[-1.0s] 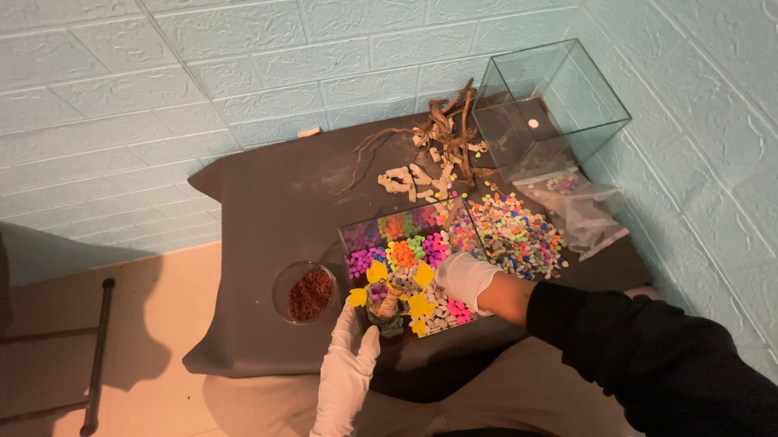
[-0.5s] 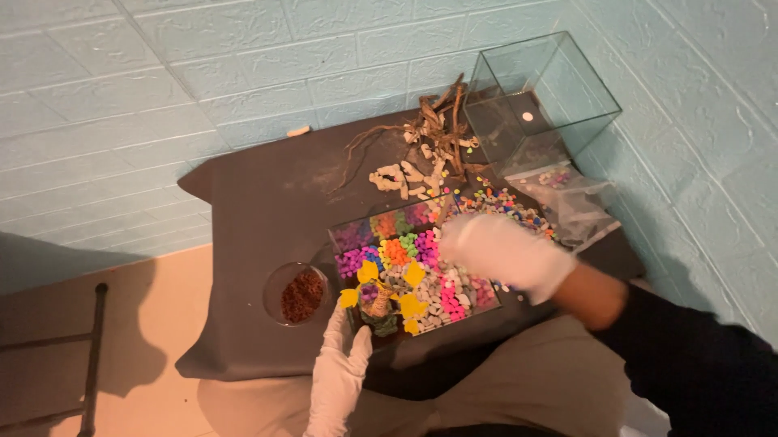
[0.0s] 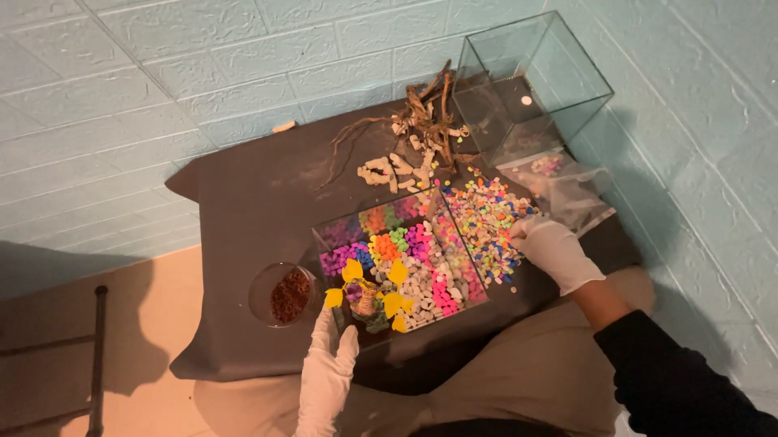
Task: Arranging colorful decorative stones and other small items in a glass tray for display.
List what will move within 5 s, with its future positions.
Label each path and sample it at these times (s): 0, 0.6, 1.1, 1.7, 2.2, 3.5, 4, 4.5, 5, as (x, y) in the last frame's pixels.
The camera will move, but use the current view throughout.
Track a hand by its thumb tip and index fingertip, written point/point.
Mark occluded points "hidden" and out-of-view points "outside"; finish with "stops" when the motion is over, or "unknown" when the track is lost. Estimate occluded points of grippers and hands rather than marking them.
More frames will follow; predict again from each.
small pink pebble: hidden (511, 233) (423, 260) hidden hidden hidden hidden hidden hidden
small pink pebble: hidden hidden hidden hidden hidden hidden (522, 229) (423, 261) hidden
right hand: (514, 241)/(514, 246) (517, 228)/(517, 235) (443, 277)/(438, 282) (439, 288)/(438, 294) (437, 279)/(435, 285) (526, 233)/(524, 235) (524, 227)/(520, 236) (435, 265)/(439, 275) (435, 281)/(440, 283)

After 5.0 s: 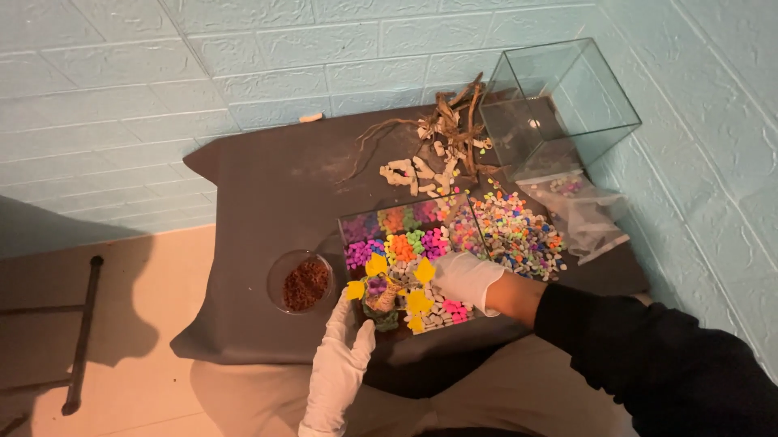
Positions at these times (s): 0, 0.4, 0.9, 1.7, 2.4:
right hand: (446, 286)/(450, 289) (446, 294)/(439, 295) (444, 297)/(440, 296) (452, 303)/(448, 302) (450, 299)/(456, 300)

